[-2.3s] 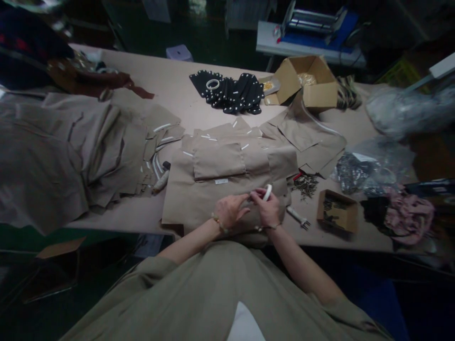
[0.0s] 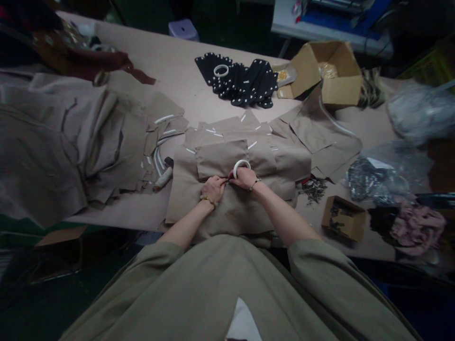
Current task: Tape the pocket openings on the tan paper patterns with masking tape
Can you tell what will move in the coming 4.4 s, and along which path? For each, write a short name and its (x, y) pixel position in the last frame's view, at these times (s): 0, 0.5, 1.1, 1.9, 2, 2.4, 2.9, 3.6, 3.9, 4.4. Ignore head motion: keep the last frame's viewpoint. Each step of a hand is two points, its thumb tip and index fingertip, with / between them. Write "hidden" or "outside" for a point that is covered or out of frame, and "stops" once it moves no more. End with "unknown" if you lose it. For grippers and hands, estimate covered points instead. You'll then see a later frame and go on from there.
white masking tape roll: (242, 170) (239, 167) (249, 179) (243, 209) (248, 205) (256, 200) (252, 200) (239, 215) (237, 214) (244, 210)
left hand: (225, 183)/(227, 181) (222, 182)/(223, 181) (229, 184)/(229, 178) (232, 212)/(234, 213) (229, 210)/(230, 211) (227, 204)/(227, 206) (226, 205)/(227, 207) (222, 201)/(223, 203) (224, 205)/(224, 191) (235, 205)/(235, 207)
right hand: (230, 180)/(230, 178) (228, 180)/(231, 176) (229, 189)/(233, 190) (227, 221)/(236, 223) (229, 214)/(239, 219) (236, 208)/(244, 204) (234, 210)/(244, 205) (234, 211)/(233, 211) (231, 208)/(230, 210) (242, 194)/(239, 199)

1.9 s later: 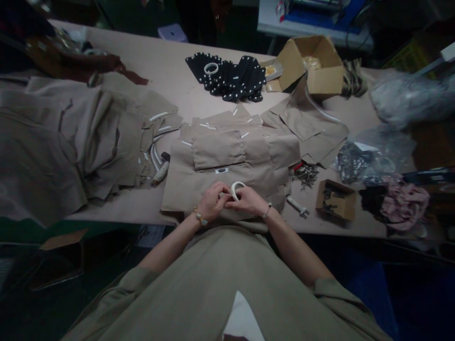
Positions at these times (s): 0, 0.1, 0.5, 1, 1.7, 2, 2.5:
white masking tape roll: (238, 191) (243, 188) (250, 182) (247, 182) (234, 196) (233, 196) (239, 192)
left hand: (228, 195)/(230, 196) (225, 193)/(227, 194) (223, 187)/(223, 189) (223, 188)/(223, 190) (218, 185)/(219, 187) (220, 187)/(220, 174) (230, 186)/(231, 190)
right hand: (224, 203)/(233, 205) (226, 197)/(236, 202) (232, 191)/(240, 188) (231, 194)/(240, 189) (230, 192)/(229, 194) (227, 190)/(227, 194) (236, 176)/(234, 183)

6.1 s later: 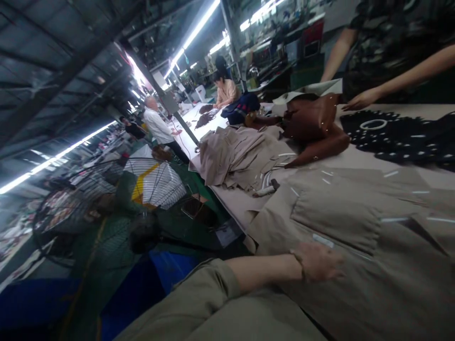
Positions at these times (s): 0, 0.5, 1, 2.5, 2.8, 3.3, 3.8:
white masking tape roll: hidden (370, 303) (363, 245) (363, 247) (361, 247) (349, 261) (355, 267)
tan pattern panel with pocket: (334, 242) (334, 242) (328, 244) (321, 248) (324, 249) outside outside
left hand: (350, 275)/(344, 265) (325, 264)/(330, 263) (319, 242)/(322, 241) (315, 240)/(317, 242) (317, 242)/(318, 235) (346, 255)/(348, 251) (338, 258)/(342, 258)

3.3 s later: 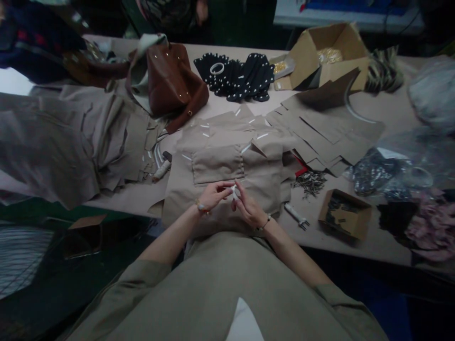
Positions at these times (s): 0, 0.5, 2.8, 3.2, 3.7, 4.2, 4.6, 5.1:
white masking tape roll: (235, 192) (240, 194) hidden (355, 210) (288, 187) (237, 170) stops
tan pattern panel with pocket: hidden hidden (230, 173) (220, 185) stops
left hand: (233, 189)/(234, 183) (230, 195)/(232, 193) (235, 163)/(228, 158) (224, 184)/(219, 180) (230, 202)/(234, 200) (216, 186)/(218, 183) stops
right hand: (236, 199)/(234, 180) (231, 197)/(229, 198) unknown

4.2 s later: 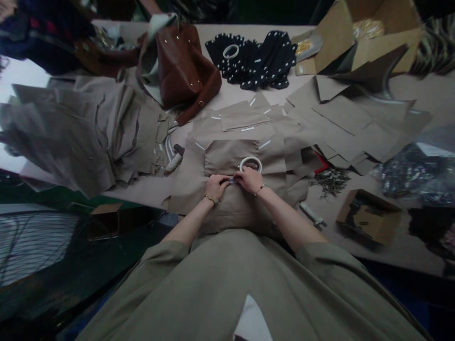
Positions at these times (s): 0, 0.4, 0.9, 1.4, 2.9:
left hand: (229, 182)/(230, 179) (229, 182)/(231, 179) (227, 182)/(230, 180) (228, 181)/(227, 178) (242, 199)/(243, 199)
right hand: (235, 179)/(235, 179) (235, 179)/(234, 178) (234, 180)/(235, 178) (231, 179)/(234, 178) (243, 198)/(242, 200)

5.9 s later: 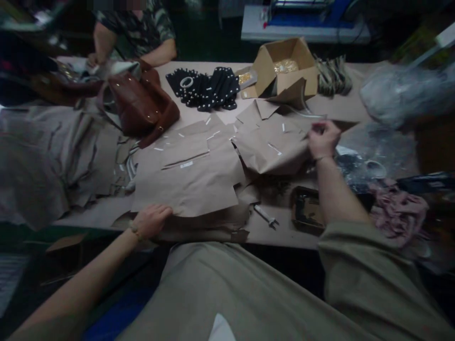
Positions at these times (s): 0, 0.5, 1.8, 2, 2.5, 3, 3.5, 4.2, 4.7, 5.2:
white masking tape roll: hidden hidden (247, 194) (201, 200) (203, 174) (204, 175) (204, 175) (204, 175) (203, 175) (190, 201)
tan pattern panel with pocket: (279, 144) (304, 106) (262, 127) stops
tan pattern panel with pocket: (188, 170) (188, 186) (178, 188) (178, 188) (185, 188) (186, 189) (186, 188) (186, 187) (186, 186) (177, 187)
left hand: (162, 220)/(169, 219) (191, 185)/(184, 183) (181, 209)/(186, 203) (191, 211)/(196, 208) (180, 186)/(182, 184) (182, 187)/(185, 185) (184, 187)/(186, 186) (182, 187)/(185, 187) (185, 187)/(185, 180) (179, 202)/(180, 203)
right hand: (311, 131)/(313, 125) (343, 139)/(356, 128) (235, 200)/(240, 193) (187, 206)/(192, 195) (189, 184)/(188, 180) (189, 185)/(190, 185) (188, 185)/(190, 184) (187, 185)/(190, 184) (189, 186)/(189, 183) (182, 207)/(190, 186)

